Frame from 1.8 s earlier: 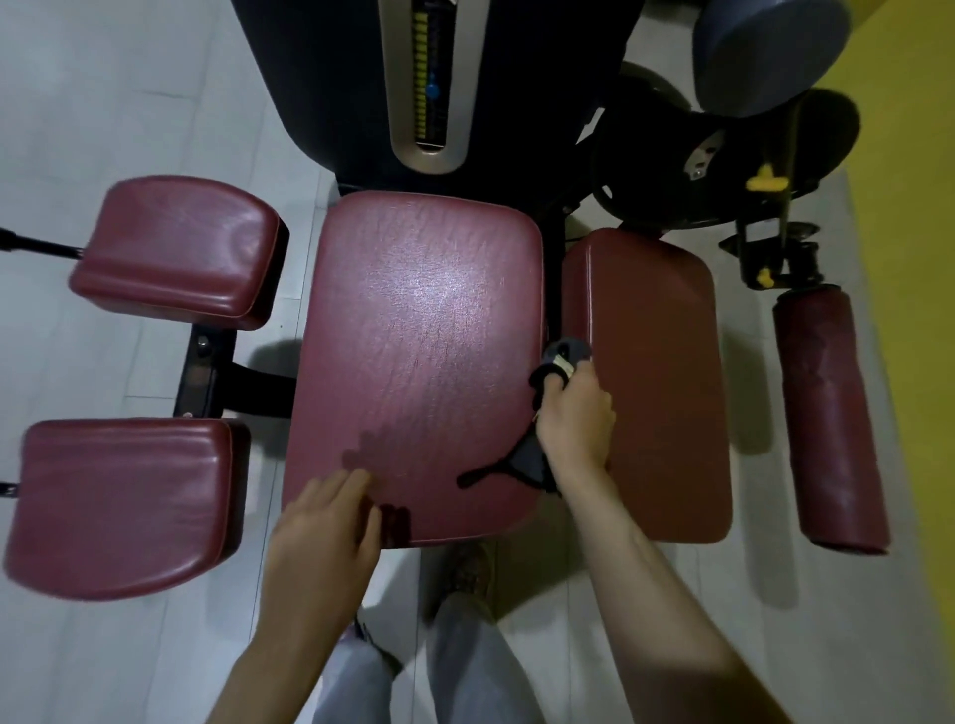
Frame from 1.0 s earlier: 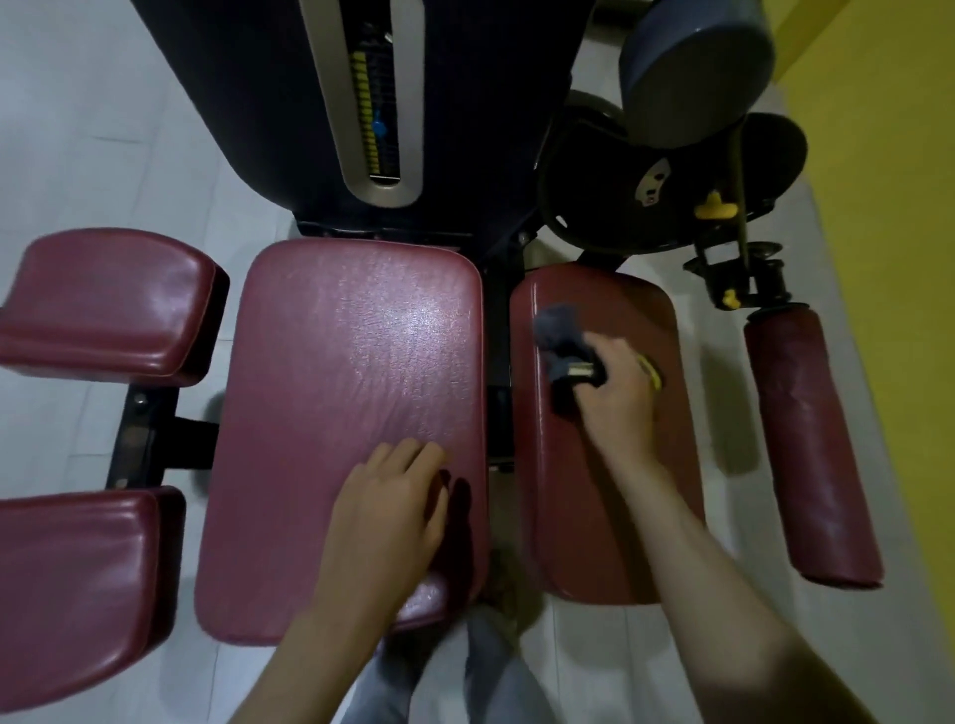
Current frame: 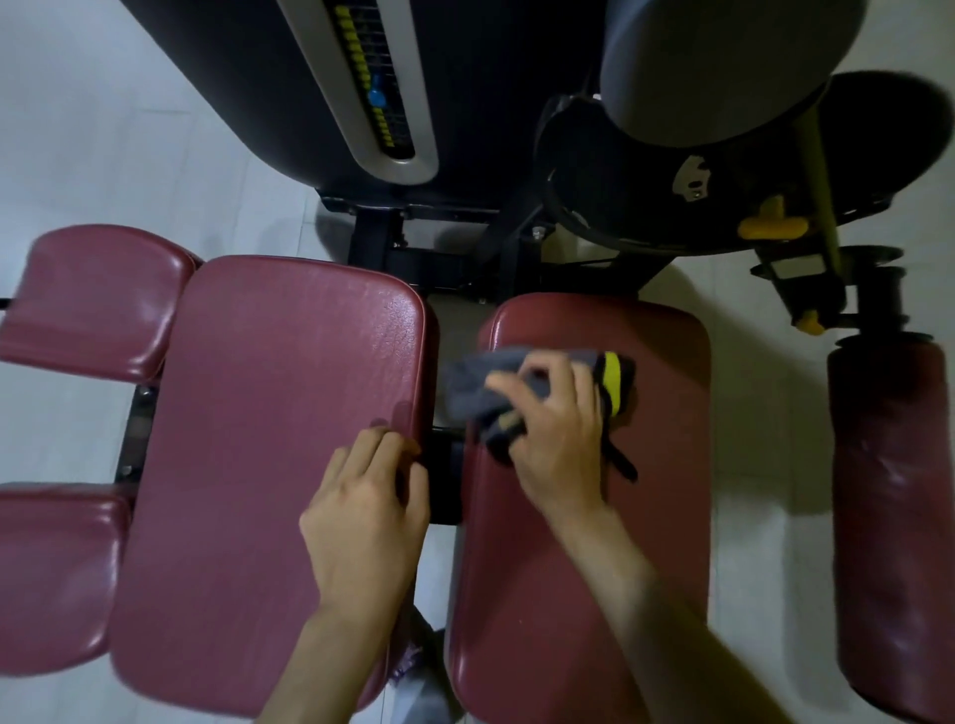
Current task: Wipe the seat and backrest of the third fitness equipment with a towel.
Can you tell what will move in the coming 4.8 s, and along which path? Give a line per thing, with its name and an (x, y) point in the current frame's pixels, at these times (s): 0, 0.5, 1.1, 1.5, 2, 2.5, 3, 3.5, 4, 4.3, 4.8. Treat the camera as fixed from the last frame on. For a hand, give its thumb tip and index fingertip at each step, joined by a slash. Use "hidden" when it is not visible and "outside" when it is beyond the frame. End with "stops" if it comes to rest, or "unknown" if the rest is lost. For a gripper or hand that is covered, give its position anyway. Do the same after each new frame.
gray and yellow towel: (530, 396) (530, 385) outside (535, 554) outside (601, 646) (607, 617) (613, 313) (632, 388) (653, 300) (670, 380)
left hand: (401, 469)/(410, 466) (407, 465)/(411, 462) (392, 633)/(401, 610) (386, 691)/(391, 673) (432, 702)/(439, 680) (456, 649)/(464, 631) (489, 533)/(497, 510) (509, 467)/(510, 457) (544, 455)/(517, 451) (562, 446)/(519, 449) (563, 443)/(516, 449)
right hand: (529, 411)/(501, 377) (534, 385)/(506, 355) outside (551, 554)/(529, 526) outside (620, 678)/(593, 627) (616, 661)/(593, 596) (625, 323)/(605, 281) (639, 405)/(617, 364) (658, 311)/(647, 283) (660, 395)/(653, 357)

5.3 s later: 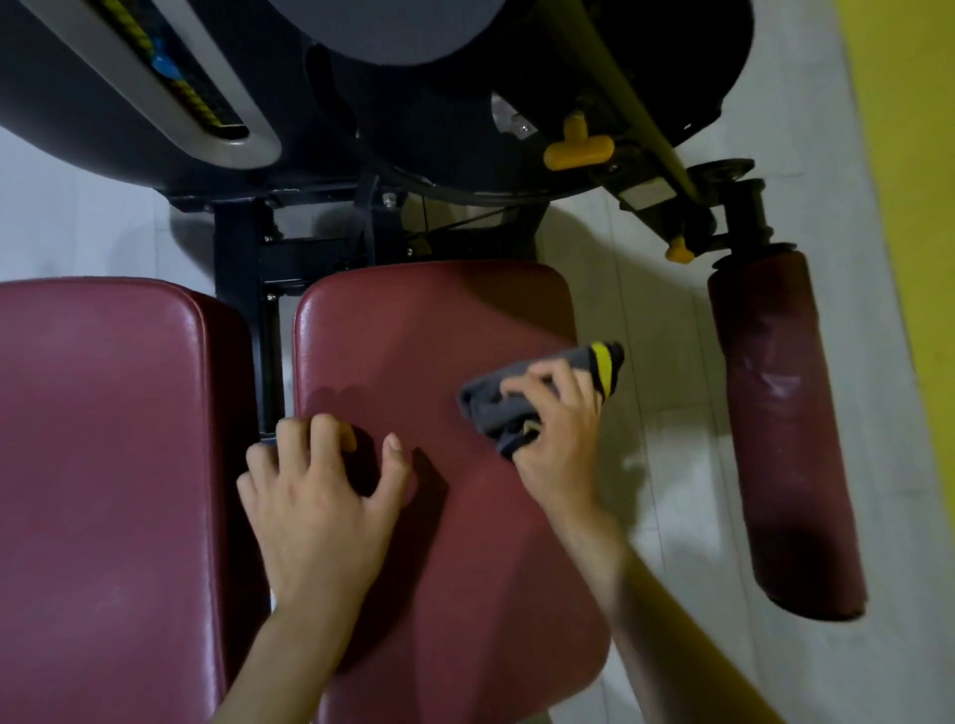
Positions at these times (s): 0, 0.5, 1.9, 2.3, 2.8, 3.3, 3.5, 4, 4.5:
gray and yellow towel: (531, 394) (517, 474) (584, 669) (560, 440) (543, 351) (293, 318) (289, 360) (271, 343) (284, 501)
left hand: (389, 442)/(345, 457) (388, 442)/(344, 457) (363, 481)/(347, 455) (358, 483)/(353, 461) (363, 483)/(359, 451) (268, 587)/(293, 553) (195, 669)/(232, 630) outside/(209, 708) outside
right hand: (522, 425)/(504, 391) (495, 489)/(493, 447) (594, 691)/(582, 662) (558, 449)/(552, 426) (558, 370)/(537, 328) (267, 348)/(259, 322) (267, 419)/(286, 394) (258, 376)/(281, 363) (287, 543)/(281, 523)

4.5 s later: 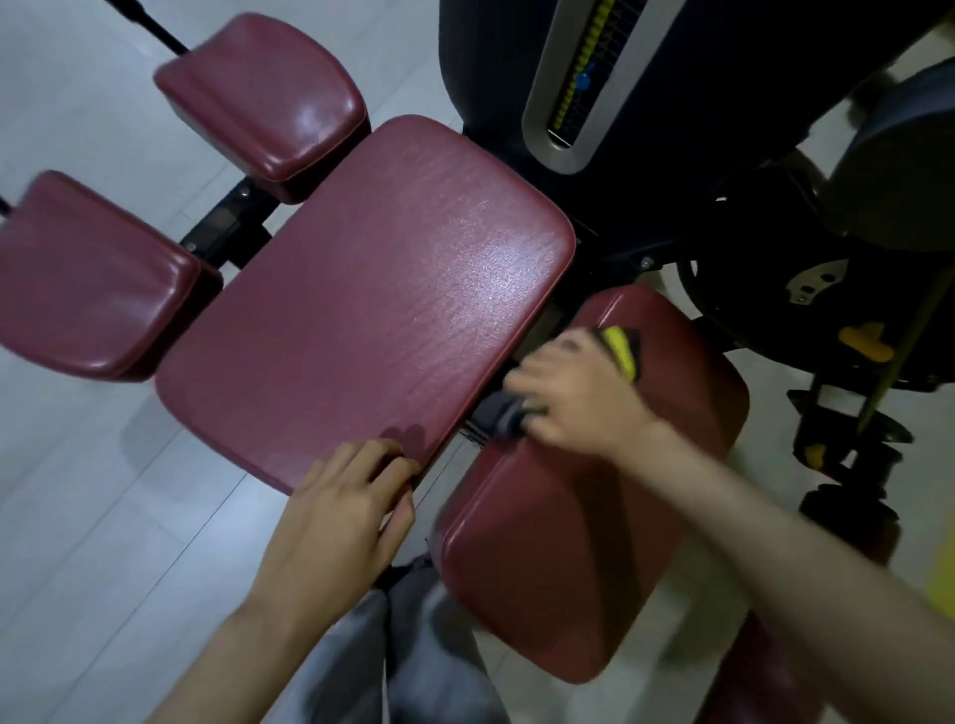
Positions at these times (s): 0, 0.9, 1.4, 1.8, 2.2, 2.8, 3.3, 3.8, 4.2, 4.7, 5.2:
gray and yellow towel: (545, 388) (479, 574) (390, 699) (424, 524) (442, 592) (506, 670) (465, 635) (489, 654) (563, 699) (701, 557) (722, 490)
left hand: (401, 493)/(407, 477) (270, 673)/(292, 651) (244, 686)/(266, 659) (245, 651)/(265, 624) (333, 614)/(350, 587) (401, 594)/(418, 568) (444, 584)/(459, 560) (509, 550)/(530, 529) (542, 502)/(560, 471) (581, 438)/(591, 414) (602, 424)/(590, 409)
right hand: (525, 413)/(527, 399) (452, 669)/(446, 647) (441, 675)/(437, 671) (440, 584)/(429, 555) (477, 615)/(479, 611) (547, 691)/(534, 680) (516, 662)/(515, 646) (536, 672)/(534, 657) (619, 664)/(607, 651) (708, 542)/(694, 538) (744, 472)/(725, 471)

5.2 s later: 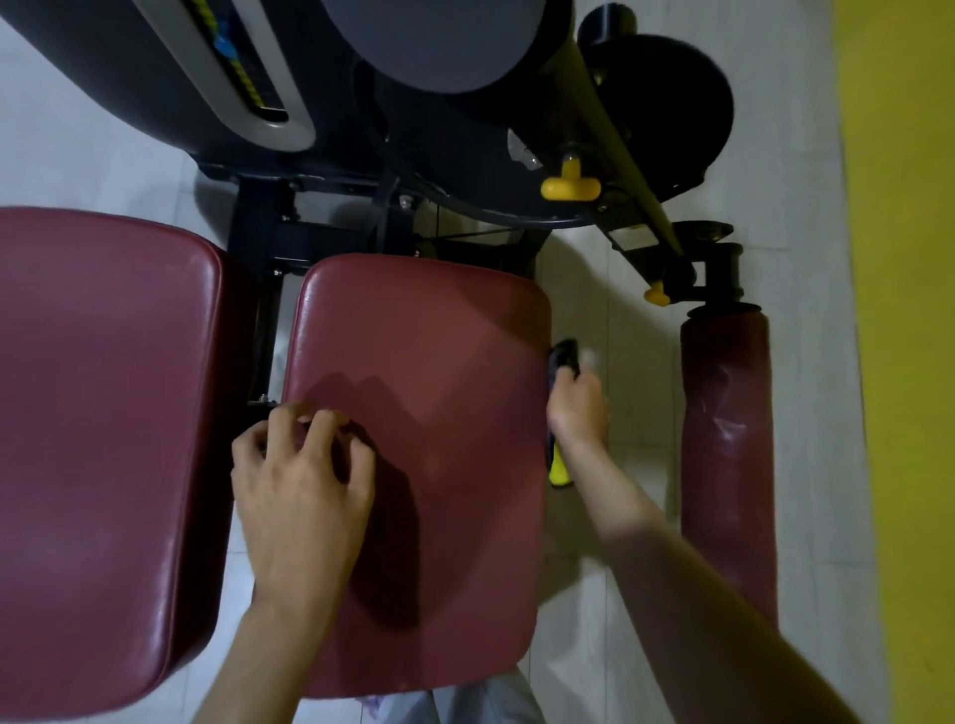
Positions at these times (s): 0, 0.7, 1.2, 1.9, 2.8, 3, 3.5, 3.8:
gray and yellow towel: (563, 396) (561, 332) (434, 238) (366, 237) (332, 674) outside outside outside
left hand: (344, 439)/(332, 426) (364, 438)/(340, 427) (360, 439)/(336, 431) (347, 440)/(335, 432) outside outside outside outside
right hand: (569, 368)/(560, 373) (571, 319)/(568, 318) (421, 238)/(415, 229) (353, 242)/(347, 225) outside/(257, 709) outside outside outside

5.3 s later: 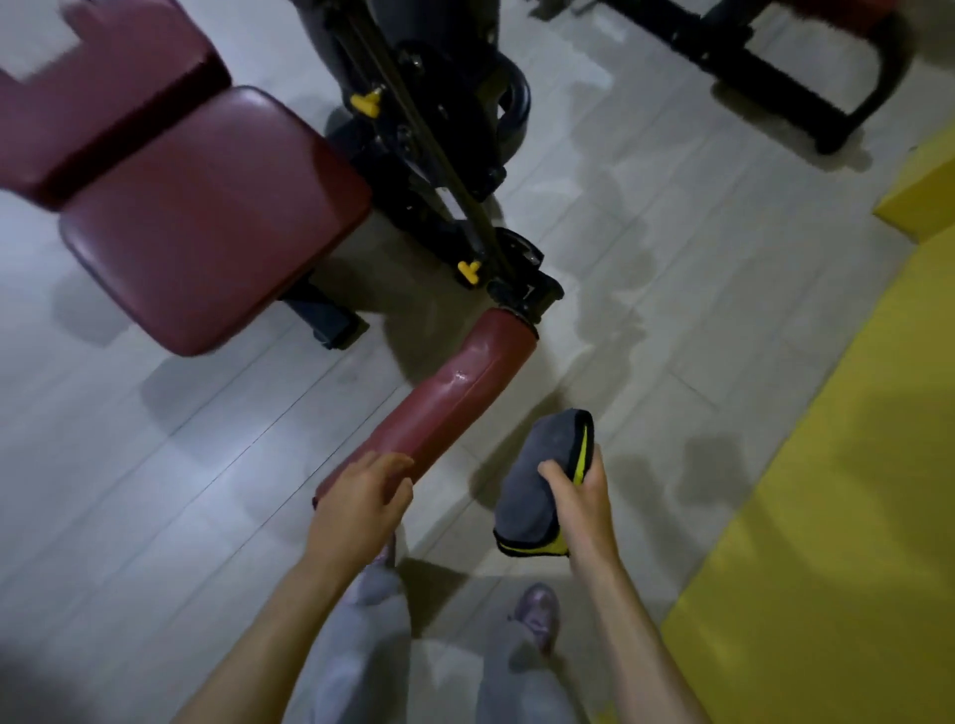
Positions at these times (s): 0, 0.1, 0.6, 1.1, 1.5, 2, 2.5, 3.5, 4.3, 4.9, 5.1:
gray and yellow towel: (543, 484) (529, 499) (407, 520) (395, 447) (388, 444) (360, 472) (390, 445) (379, 459) (441, 399) (448, 389) (491, 335)
left hand: (412, 478)/(414, 460) (384, 500)/(385, 484) (299, 586)/(297, 566) (312, 525)/(306, 514) (316, 495)/(319, 476) (292, 530)/(287, 495) (287, 539)/(280, 505) (303, 492)/(324, 478) (318, 487)/(330, 485) stops
right hand: (534, 456)/(568, 427) (515, 461)/(541, 438) (385, 506)/(391, 495) (384, 458)/(385, 442) (380, 452)/(386, 429) (354, 480)/(352, 457) (392, 451)/(382, 435) (385, 460)/(364, 449) (441, 399)/(426, 387) (462, 387)/(436, 374) (505, 334)/(484, 313)

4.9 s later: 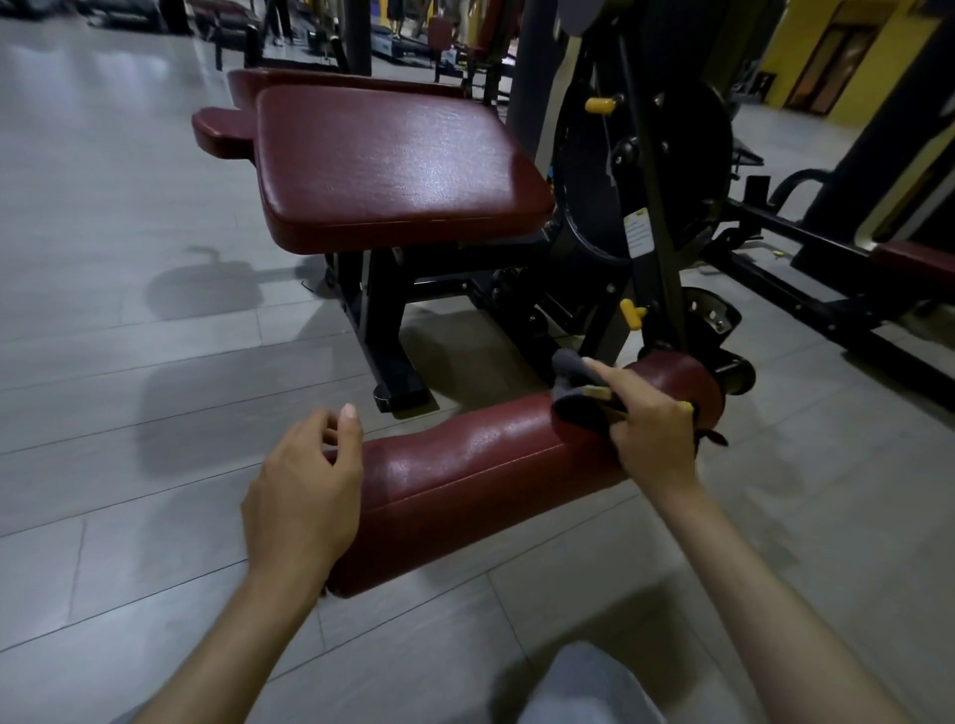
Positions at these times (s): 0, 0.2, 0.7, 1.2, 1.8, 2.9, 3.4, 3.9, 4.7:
gray and yellow towel: (597, 396) (672, 359) (507, 411) (503, 415) (525, 423) (434, 451) (559, 409) (675, 360) (534, 398)
left hand: (344, 408)/(350, 439) (342, 408)/(349, 441) (346, 411)/(355, 438) (336, 420)/(350, 438) (320, 429)/(338, 437) (294, 392)/(308, 381) (369, 404)/(360, 405) (366, 400)/(358, 409) (379, 404)/(359, 410)
right hand: (618, 401)/(591, 357) (697, 361)/(675, 320) (515, 408)/(497, 371) (480, 401)/(492, 411) (518, 407)/(515, 381) (455, 440)/(430, 405) (571, 414)/(560, 373) (693, 359)/(685, 332) (529, 386)/(526, 373)

